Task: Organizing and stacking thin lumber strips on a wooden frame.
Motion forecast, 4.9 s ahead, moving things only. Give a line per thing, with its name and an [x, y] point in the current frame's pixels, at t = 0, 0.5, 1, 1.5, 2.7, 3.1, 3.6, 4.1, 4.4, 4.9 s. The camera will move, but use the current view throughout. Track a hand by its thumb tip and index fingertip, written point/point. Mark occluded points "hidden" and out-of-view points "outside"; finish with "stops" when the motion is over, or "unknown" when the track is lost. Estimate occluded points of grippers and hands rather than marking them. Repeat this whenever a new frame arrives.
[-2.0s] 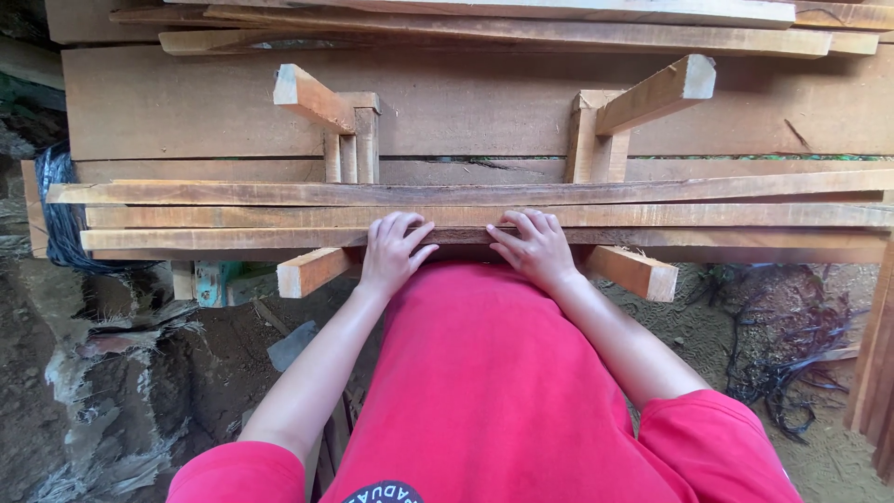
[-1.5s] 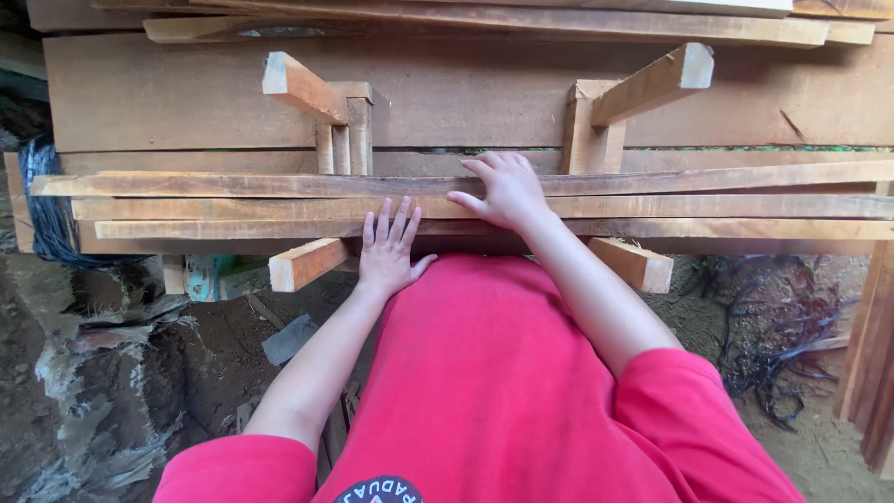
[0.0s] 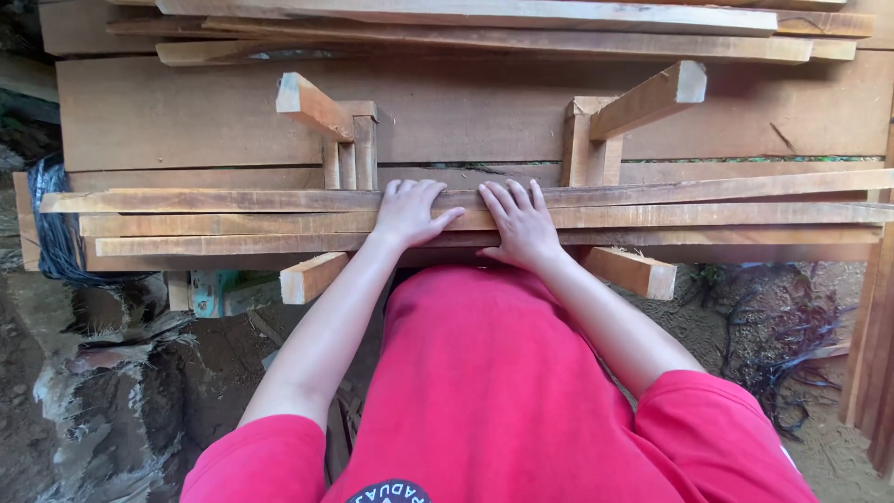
bundle of thin lumber strips: [472, 218] [475, 216] [472, 219] [470, 221] [470, 223] [475, 228] [468, 173] stops
left hand: [458, 209]/[445, 186] [468, 216]/[452, 182] [469, 220]/[454, 187] [457, 194]/[441, 202] [413, 240]/[418, 245] [401, 207]/[394, 236] [383, 145]/[374, 185] [469, 211]/[457, 187] [464, 211]/[461, 136] [471, 211]/[463, 140]
right hand: [484, 259]/[484, 185] [477, 197]/[493, 184] [481, 198]/[501, 191] [473, 211]/[497, 194] [537, 240]/[524, 260] [560, 213]/[530, 230] [546, 152]/[530, 187] [485, 211]/[490, 206] [476, 147]/[498, 135] [476, 148]/[502, 142]

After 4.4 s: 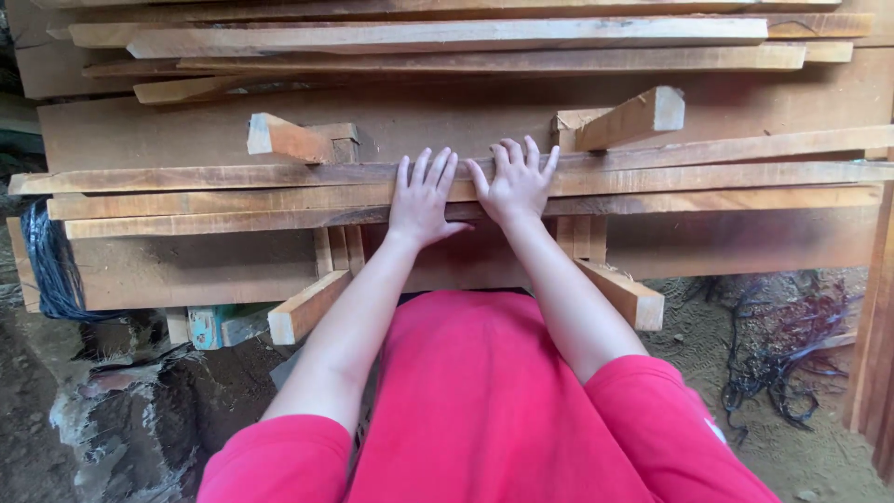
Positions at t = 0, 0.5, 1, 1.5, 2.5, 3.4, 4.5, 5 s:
bundle of thin lumber strips: [461, 190] [463, 193] [453, 192] [455, 189] [612, 178] [607, 176] [651, 169] [642, 170]
left hand: [462, 228]/[455, 155] [470, 227]/[457, 158] [467, 229]/[456, 160] [470, 224]/[457, 155] [770, 173]/[721, 134] [755, 172]/[735, 138] [763, 166]/[747, 139] [761, 166]/[744, 138]
right hand: [471, 166]/[492, 151] [471, 167]/[497, 159] [471, 169]/[495, 161] [482, 175]/[513, 144] [888, 151]/outside [792, 167]/[781, 165] [876, 161]/[860, 131] [877, 156]/[865, 131]

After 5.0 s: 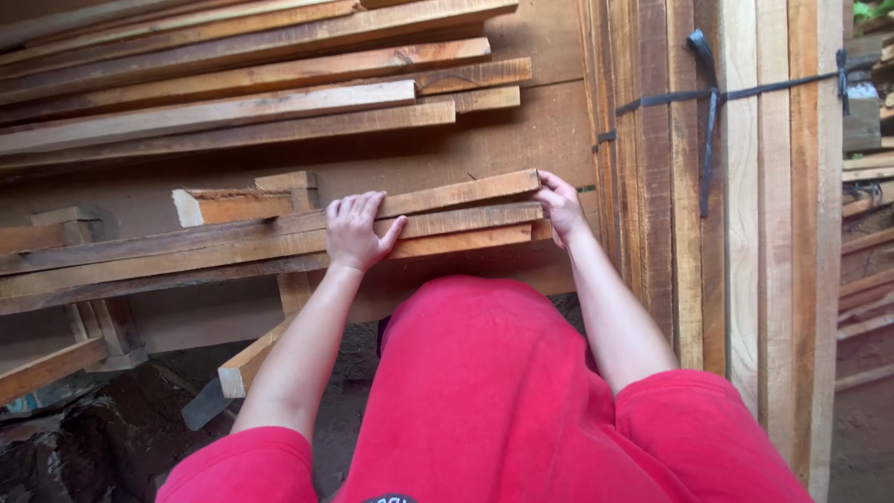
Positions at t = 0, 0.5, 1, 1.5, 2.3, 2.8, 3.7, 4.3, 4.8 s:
left hand: [404, 219]/[385, 193] [400, 212]/[392, 200] [412, 257]/[386, 198] [405, 263]/[384, 208] [407, 263]/[387, 212] [409, 263]/[388, 214] [412, 267]/[390, 215] [407, 263]/[389, 211] [406, 262]/[389, 210]
right hand: [533, 194]/[526, 169] [520, 149]/[498, 162] [543, 173]/[541, 186] [513, 227]/[524, 232] [525, 215]/[520, 209] [533, 208]/[534, 203] [589, 147]/[544, 160] [558, 153]/[532, 163] [546, 142]/[510, 166]

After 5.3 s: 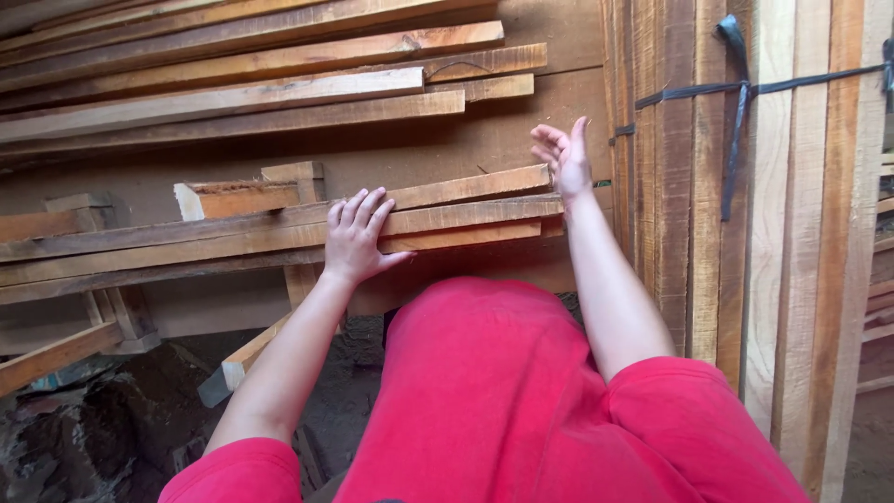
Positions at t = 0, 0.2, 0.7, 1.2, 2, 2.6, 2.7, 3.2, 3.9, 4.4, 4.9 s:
left hand: [411, 252]/[394, 200] [412, 252]/[392, 201] [412, 252]/[392, 198] [413, 254]/[396, 198] [407, 253]/[396, 198] [405, 252]/[392, 197] [406, 252]/[393, 197] [405, 256]/[394, 196] [405, 259]/[392, 190] [409, 263]/[390, 193] [417, 200]/[411, 192]
right hand: [591, 119]/[538, 124] [603, 135]/[564, 141] [539, 222]/[513, 226] [503, 227]/[499, 230] [581, 178]/[562, 171] [536, 227]/[545, 224] [524, 231]/[538, 219] [550, 215]/[558, 206] [580, 149]/[545, 155] [548, 175]/[539, 187] [541, 182]/[537, 190]

